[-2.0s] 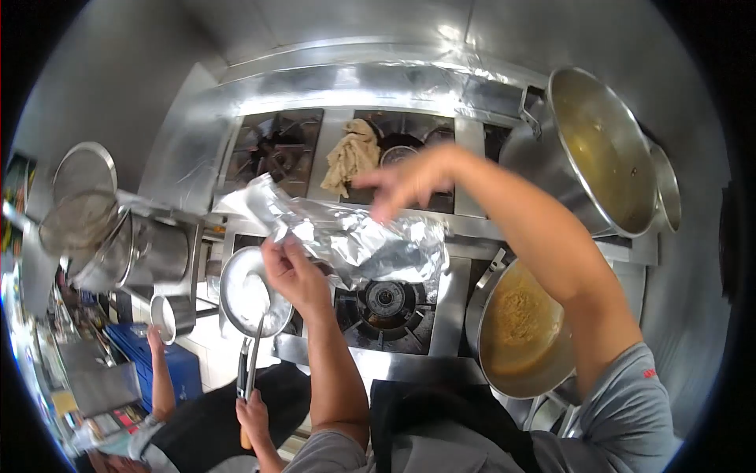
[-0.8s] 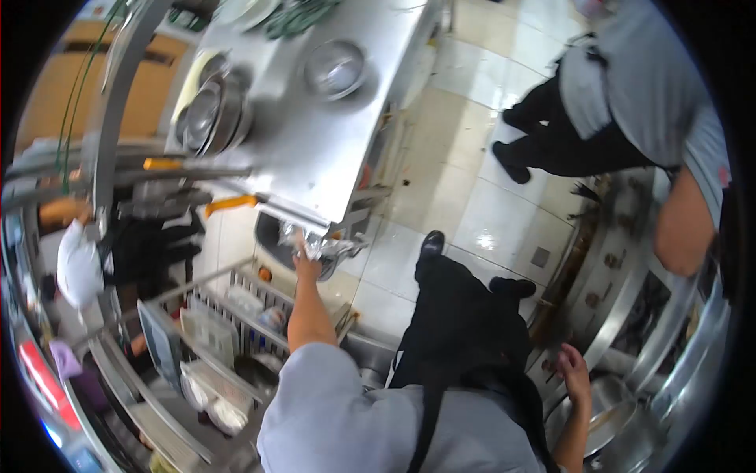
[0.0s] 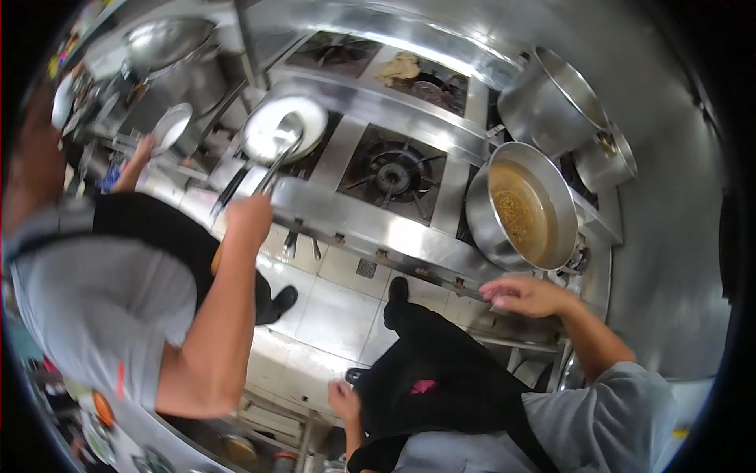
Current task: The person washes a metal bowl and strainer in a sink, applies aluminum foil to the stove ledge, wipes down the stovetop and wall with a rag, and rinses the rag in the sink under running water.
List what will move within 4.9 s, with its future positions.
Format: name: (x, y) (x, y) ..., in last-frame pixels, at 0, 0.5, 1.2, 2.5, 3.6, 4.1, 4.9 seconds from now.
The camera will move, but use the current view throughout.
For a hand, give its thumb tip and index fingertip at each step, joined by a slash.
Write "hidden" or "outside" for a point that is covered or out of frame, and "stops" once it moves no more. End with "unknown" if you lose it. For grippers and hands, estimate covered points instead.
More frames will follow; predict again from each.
beige rag: (399, 67) (399, 67) (505, 37) (520, 57) (450, 59) (404, 48) (374, 1)
left hand: (344, 380)/(345, 384) (436, 76)/(433, 66) (506, 31)/(508, 25) (508, 58)/(512, 55) (455, 59)/(453, 60) (405, 45)/(403, 46) outside
right hand: (500, 300)/(487, 288) (597, 98)/(605, 112) (584, 94)/(592, 103) (583, 97)/(591, 104) (586, 102)/(594, 110) (600, 142)/(603, 144) (607, 157)/(608, 157)

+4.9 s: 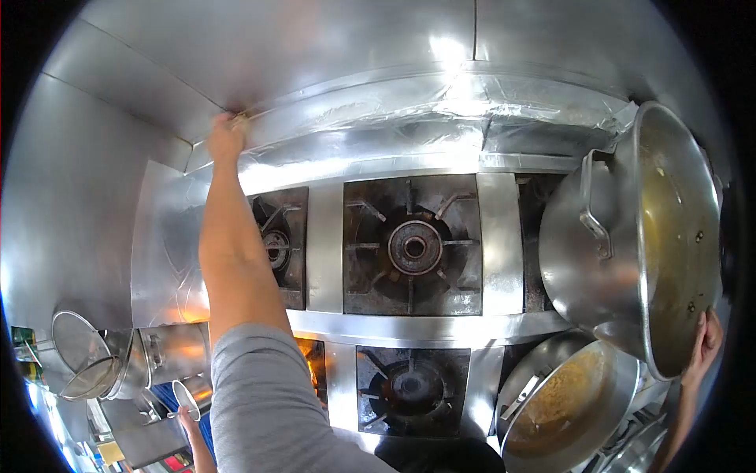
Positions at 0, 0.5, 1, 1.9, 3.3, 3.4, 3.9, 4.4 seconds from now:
beige rag: (240, 122) (244, 100) (414, 49) (182, 137) (198, 143) (195, 156) (203, 154) (208, 159)
left hand: (248, 108)/(244, 106) (258, 94)/(255, 85) (437, 73)/(438, 60) (187, 133)/(181, 132) (186, 135)/(180, 132) (186, 141)/(183, 144) (188, 140)/(186, 144) (196, 169)/(186, 164)
right hand: (702, 323)/(705, 309) (699, 327)/(701, 317) (702, 316)/(704, 311) (699, 311)/(700, 341) (711, 307)/(705, 342) (702, 309)/(701, 342) stops

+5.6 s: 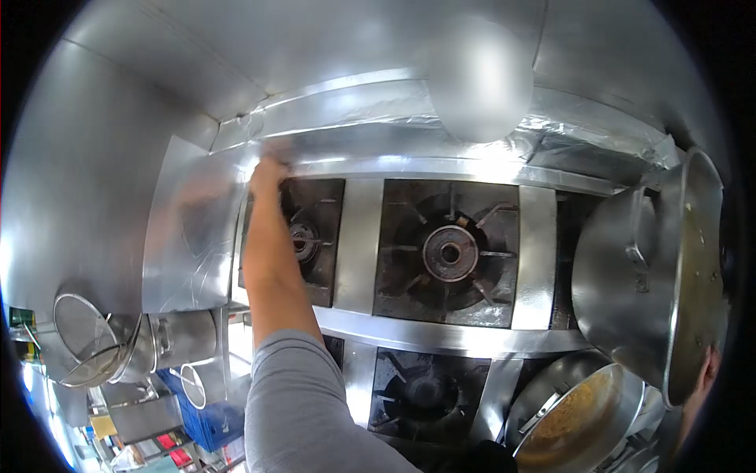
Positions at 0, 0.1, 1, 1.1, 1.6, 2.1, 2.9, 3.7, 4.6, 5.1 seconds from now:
beige rag: (279, 169) (268, 179) (254, 177) (248, 185) (236, 227) (238, 292) (369, 301) (370, 185) (345, 322) (347, 326)
left hand: (283, 167)/(272, 163) (289, 166)/(279, 166) (247, 178)/(248, 176) (244, 186)/(243, 185) (233, 219)/(234, 216) (243, 302)/(242, 295) (368, 264)/(368, 257) (364, 212)/(382, 185) (363, 336)/(367, 315) (383, 332)/(376, 313)

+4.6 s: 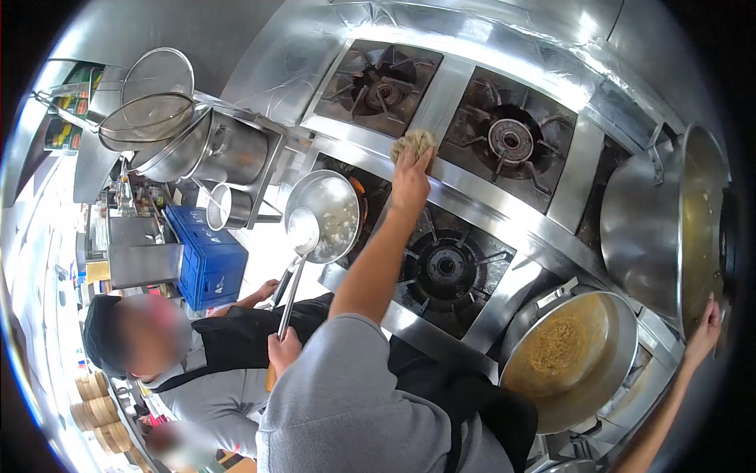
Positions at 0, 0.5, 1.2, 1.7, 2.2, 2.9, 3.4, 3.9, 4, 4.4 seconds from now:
beige rag: (415, 147) (414, 151) (420, 148) (468, 51) (603, 120) (610, 108) (620, 128) (612, 125) (577, 92) (603, 106)
left hand: (425, 166)/(436, 147) (443, 168)/(443, 148) (431, 164)/(427, 139) (470, 53)/(471, 46) (596, 121)/(600, 117) (612, 128)/(613, 126) (619, 133)/(628, 129) (606, 124)/(607, 123) (581, 107)/(581, 107) (601, 114)/(605, 110)
right hand: (711, 299)/(711, 288) (713, 291)/(707, 310) (713, 293)/(708, 316) (711, 303)/(706, 326) stops

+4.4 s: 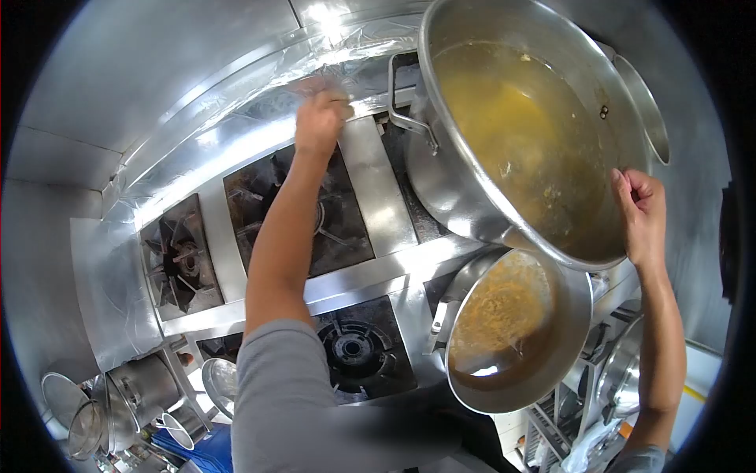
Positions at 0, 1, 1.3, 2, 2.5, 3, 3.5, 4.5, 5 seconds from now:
beige rag: (337, 104) (354, 151) (354, 151) (368, 150) (352, 165) (279, 295) (389, 464) outside outside
small foil scrap: hidden (297, 112) (294, 171) (583, 400) (582, 418) (576, 436) outside hidden hidden
left hand: (344, 112)/(345, 103) (304, 116)/(289, 125) (300, 189)/(290, 205) (382, 168)/(374, 141) (378, 169)/(381, 151) (299, 309)/(290, 292) outside/(387, 467) outside outside
right hand: (615, 168)/(633, 200) (616, 167)/(632, 200) (629, 177)/(639, 206) (581, 396)/(575, 380) (581, 418)/(577, 409) (575, 427)/(568, 422) outside outside outside

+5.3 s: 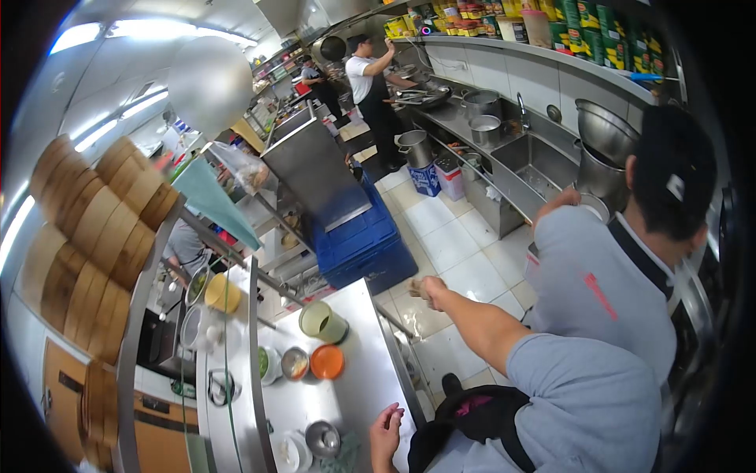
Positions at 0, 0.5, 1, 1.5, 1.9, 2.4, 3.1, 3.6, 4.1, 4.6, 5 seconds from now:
beige rag: (422, 290) (477, 229) (452, 170) (488, 129) (496, 141) (492, 137) (526, 123) (540, 150) (532, 159) (536, 156) (529, 161)
left hand: (395, 409)/(395, 402) (408, 244)/(410, 236) (453, 161)/(453, 160) (491, 129)/(494, 130) (493, 142)/(496, 145) (490, 133)/(492, 136) (521, 114)/(523, 116) (532, 153)/(536, 160) (537, 148)/(537, 152) (532, 148)/(532, 153) (534, 141)/(534, 144)
right hand: (424, 280)/(413, 284) (482, 214)/(473, 219) (462, 164)/(462, 168) (506, 140)/(505, 143) (505, 129)/(504, 132) (495, 125)/(497, 122) (531, 127)/(532, 126) (543, 136)/(543, 137) (537, 152)/(533, 153) (542, 158)/(549, 158) (537, 147)/(538, 153)

